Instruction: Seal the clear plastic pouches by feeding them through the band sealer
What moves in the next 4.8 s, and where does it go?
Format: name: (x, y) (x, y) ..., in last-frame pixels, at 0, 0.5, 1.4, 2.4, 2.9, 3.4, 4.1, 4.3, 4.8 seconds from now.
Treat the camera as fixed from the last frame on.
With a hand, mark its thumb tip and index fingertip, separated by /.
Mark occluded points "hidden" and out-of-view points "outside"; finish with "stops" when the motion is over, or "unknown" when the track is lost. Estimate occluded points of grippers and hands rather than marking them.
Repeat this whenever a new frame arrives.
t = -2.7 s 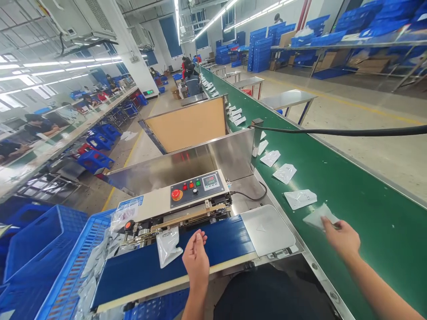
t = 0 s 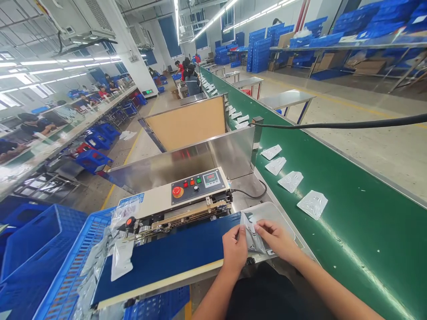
clear plastic pouch: (252, 234) (234, 221) (175, 238) (175, 238) hidden hidden hidden hidden hidden
clear plastic pouch: (312, 204) (312, 204) (322, 224) (246, 223) (219, 222) (194, 229) (145, 246) (145, 246) hidden
clear plastic pouch: (290, 181) (290, 181) (290, 181) (290, 181) (290, 181) (331, 232) (263, 221) (257, 223) (222, 223)
right hand: (254, 223)/(254, 230) (235, 204)/(244, 215) (321, 211)/(324, 218) (255, 211)/(257, 219) (233, 210)/(234, 217) (331, 216)/(335, 221) (265, 223)/(265, 226) (257, 216)/(264, 226) (238, 204)/(241, 210)

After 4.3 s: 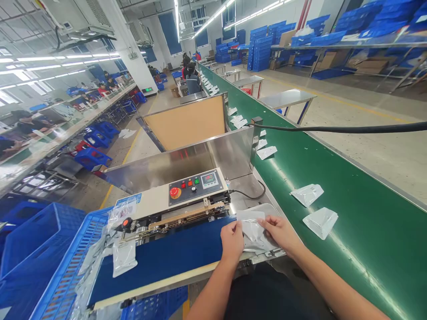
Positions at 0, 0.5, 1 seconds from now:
clear plastic pouch: (255, 227) (219, 225) (188, 232)
clear plastic pouch: (320, 221) (320, 221) (337, 241)
left hand: (244, 218)/(246, 230) (211, 216)/(215, 219) (190, 242)/(192, 240)
right hand: (255, 218)/(262, 227) (236, 205)/(239, 211) (340, 224)/(349, 235)

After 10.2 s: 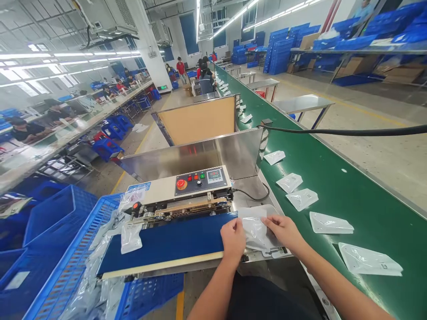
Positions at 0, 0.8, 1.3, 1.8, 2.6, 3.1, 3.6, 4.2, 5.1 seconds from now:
clear plastic pouch: (257, 228) (198, 223) (198, 223) (198, 223) hidden hidden hidden hidden hidden
clear plastic pouch: (368, 260) (368, 260) (408, 314) (419, 294) (243, 222) (210, 220) (180, 226) (180, 226) hidden
clear plastic pouch: (330, 224) (330, 224) (330, 224) (330, 224) (330, 224) (330, 224) (329, 230) (327, 242) (234, 212)
left hand: (244, 217)/(245, 230) (187, 233)/(184, 230) (233, 235)/(231, 231) (275, 245)/(275, 242) (237, 210)/(235, 222) (199, 220)/(197, 217) (228, 228)/(227, 225) (277, 230)/(281, 234) (231, 205)/(232, 213)
right hand: (259, 216)/(267, 229) (345, 231)/(362, 239) (382, 275)/(377, 269) (370, 269)/(374, 281) (251, 209)/(257, 218) (281, 216)/(280, 221) unknown

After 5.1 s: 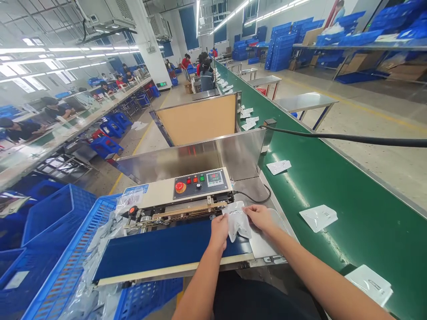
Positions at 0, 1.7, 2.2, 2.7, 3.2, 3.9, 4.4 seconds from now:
clear plastic pouch: (236, 220) (135, 237) hidden hidden hidden hidden hidden
clear plastic pouch: hidden (349, 268) (310, 254) (265, 238) (267, 254) (281, 253) (281, 239)
clear plastic pouch: (369, 284) (346, 255) (307, 248) (255, 238) (255, 242) (256, 232) (248, 225)
clear plastic pouch: (318, 217) (332, 238) (271, 224) (231, 221) (199, 231) stops
left hand: (232, 209)/(233, 217) (214, 248)/(212, 245) (259, 221)/(262, 222) (226, 211)/(227, 224) (263, 249)/(250, 224) (243, 221)/(250, 232) (239, 215)/(242, 223)
right hand: (240, 206)/(245, 214) (340, 231)/(339, 236) (276, 221)/(274, 225) (239, 210)/(247, 216) (243, 224)/(245, 212) (254, 219)/(259, 222) (252, 212)/(261, 216)

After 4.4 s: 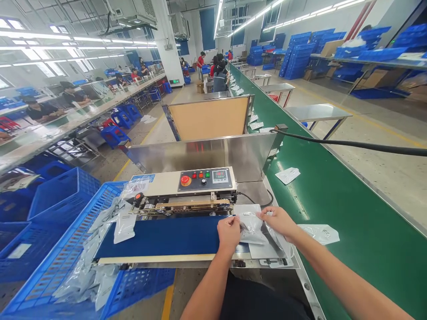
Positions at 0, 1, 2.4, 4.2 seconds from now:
clear plastic pouch: (280, 242) (249, 230) (187, 222) hidden
clear plastic pouch: (250, 224) (188, 223) hidden hidden
clear plastic pouch: (320, 234) (320, 234) (357, 293) (199, 222)
clear plastic pouch: (288, 175) (288, 175) (288, 175) (325, 234)
left hand: (240, 215)/(242, 223) (245, 227)/(248, 224) (212, 230)/(211, 227) (182, 240)/(181, 237)
right hand: (254, 213)/(262, 218) (251, 217)/(246, 215) (353, 268)/(363, 291) (317, 221)/(318, 225)

